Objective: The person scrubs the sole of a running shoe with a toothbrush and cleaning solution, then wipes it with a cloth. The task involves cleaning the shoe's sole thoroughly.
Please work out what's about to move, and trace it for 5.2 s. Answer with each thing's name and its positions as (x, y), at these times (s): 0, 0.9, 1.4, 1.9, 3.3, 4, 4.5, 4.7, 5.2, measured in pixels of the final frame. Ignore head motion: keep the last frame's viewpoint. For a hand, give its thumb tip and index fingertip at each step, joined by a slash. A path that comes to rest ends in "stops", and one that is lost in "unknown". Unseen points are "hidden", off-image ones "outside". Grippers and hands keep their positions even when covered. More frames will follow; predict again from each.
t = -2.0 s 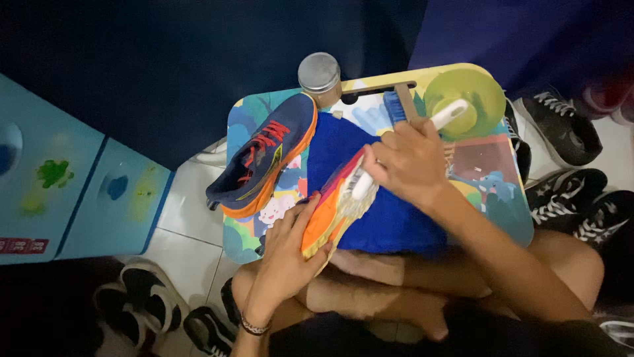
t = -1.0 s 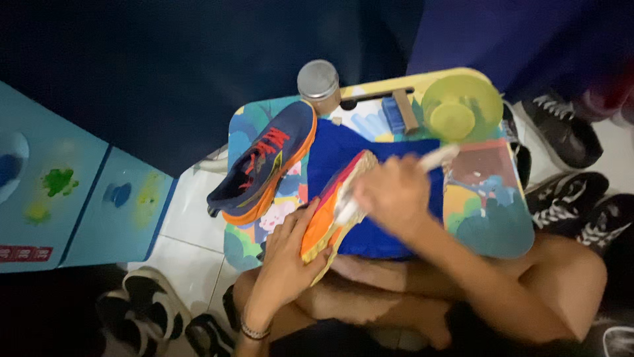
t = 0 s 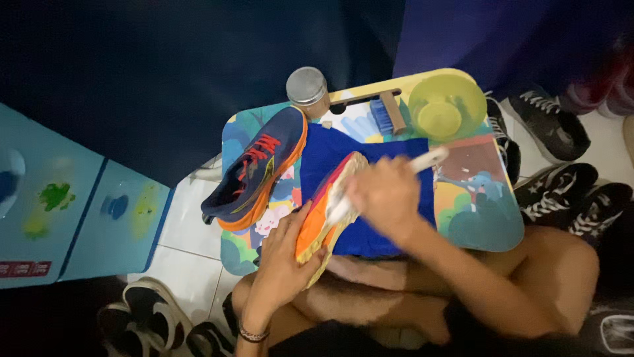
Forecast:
white long-handled scrub brush: (386, 180) (402, 157) (399, 161) (399, 154) (391, 146) (431, 202) (396, 199) (413, 202) (422, 217)
left hand: (324, 248)/(310, 203) (325, 247)/(310, 201) (326, 249)/(311, 203) (325, 249)/(311, 202) (326, 247)/(310, 200) (325, 247)/(311, 201) (315, 256)/(306, 210) (312, 251)/(304, 206) (311, 241)/(307, 196)
right hand: (353, 167)/(373, 181) (361, 160)/(379, 173) (362, 165)/(374, 178) (363, 156)/(377, 170) (357, 149)/(370, 162) (399, 186)/(409, 205) (371, 207)/(370, 193) (386, 205)/(387, 190) (396, 214)/(399, 202)

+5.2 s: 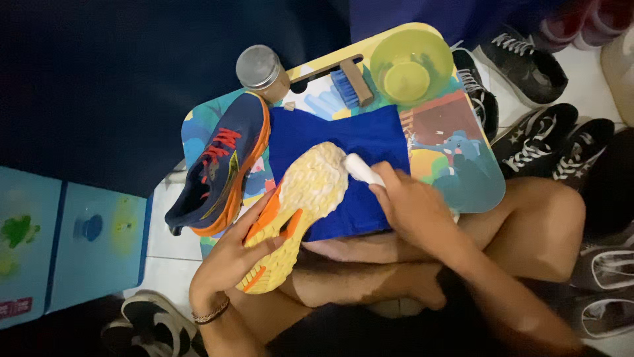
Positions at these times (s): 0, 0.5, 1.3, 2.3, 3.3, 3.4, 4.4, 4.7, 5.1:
navy and orange running shoe with yellow sole: (293, 214) (306, 206) (304, 204) (302, 208) (301, 212) (299, 211) stops
white long-handled scrub brush: (399, 189) (381, 202) (357, 207) (358, 183) (349, 231) (349, 228) (348, 211) (347, 192) (340, 223)
left hand: (285, 236)/(276, 187) (305, 245)/(280, 201) (310, 238)/(278, 198) (307, 240)/(274, 201) (306, 240)/(272, 202) (304, 239)/(270, 202) stops
right hand: (372, 190)/(375, 177) (367, 195)/(358, 160) (346, 201)/(343, 170) (342, 178)/(337, 150) (339, 216)/(333, 182) (339, 223)/(330, 188) (334, 210)/(331, 190) (340, 188)/(336, 179) (329, 220)/(323, 203)

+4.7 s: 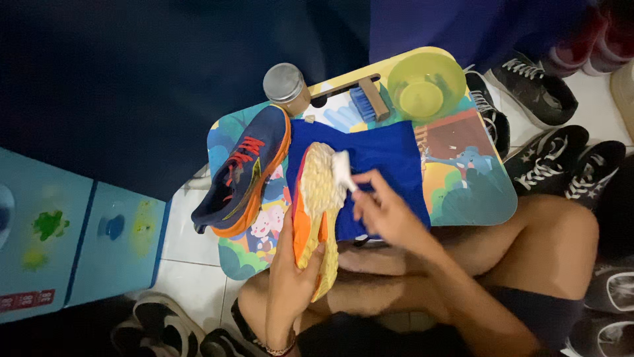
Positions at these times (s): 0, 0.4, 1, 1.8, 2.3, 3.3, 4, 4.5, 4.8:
white long-handled scrub brush: (363, 203) (357, 232) (380, 175) (406, 184) (422, 177) (458, 110) (460, 106) (459, 107) (452, 105)
right hand: (356, 199)/(352, 190) (346, 228)/(340, 212) (362, 181)/(358, 168) (402, 171)/(395, 167) (420, 176)/(410, 164) (447, 125)/(433, 99) (463, 117)/(455, 101) (457, 110)/(459, 94) (454, 108)/(486, 91)

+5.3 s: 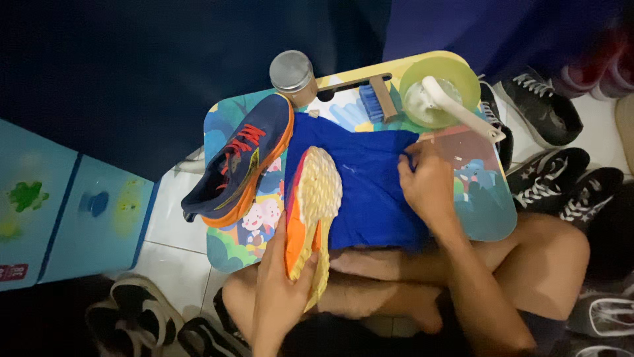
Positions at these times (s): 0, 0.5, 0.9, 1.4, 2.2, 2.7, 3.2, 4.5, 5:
navy and orange running shoe with yellow sole: (311, 222) (303, 214) (305, 202) (305, 189) (308, 183) (297, 184) (284, 173) (301, 209) (304, 218)
blue cloth: (364, 185) (358, 185) (367, 193) (361, 188) (362, 166) (348, 170) (343, 180) (353, 180) (353, 182)
left hand: (315, 253)/(281, 213) (321, 263)/(303, 206) (322, 246)/(326, 191) (324, 202)/(331, 168) (342, 181)/(323, 152) (319, 200)/(303, 158) (311, 210)/(278, 160) (303, 241)/(271, 197) (302, 253)/(278, 202)
right hand: (402, 157)/(410, 150) (379, 148)/(382, 133) (373, 154)/(373, 135) (373, 169)/(371, 144) (358, 187)/(364, 160) (362, 180)/(352, 156) (364, 172)/(372, 146) (364, 165)/(374, 150) (357, 157)/(375, 179)

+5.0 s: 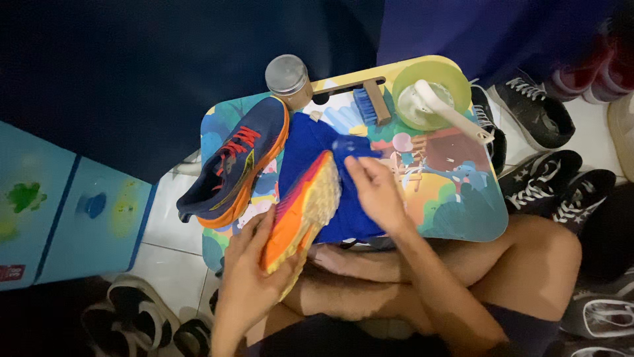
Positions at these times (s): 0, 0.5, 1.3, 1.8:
navy and orange running shoe with yellow sole: (298, 220) (300, 202) (298, 215) (274, 245)
blue cloth: (347, 185) (343, 175) (350, 173) (347, 172)
left hand: (296, 255)/(272, 205) (320, 242)/(292, 192) (298, 248)/(269, 206) (273, 275)/(244, 233)
right hand: (351, 160)/(369, 182) (350, 174)/(362, 199) (385, 164)/(398, 187) (384, 181)/(389, 166)

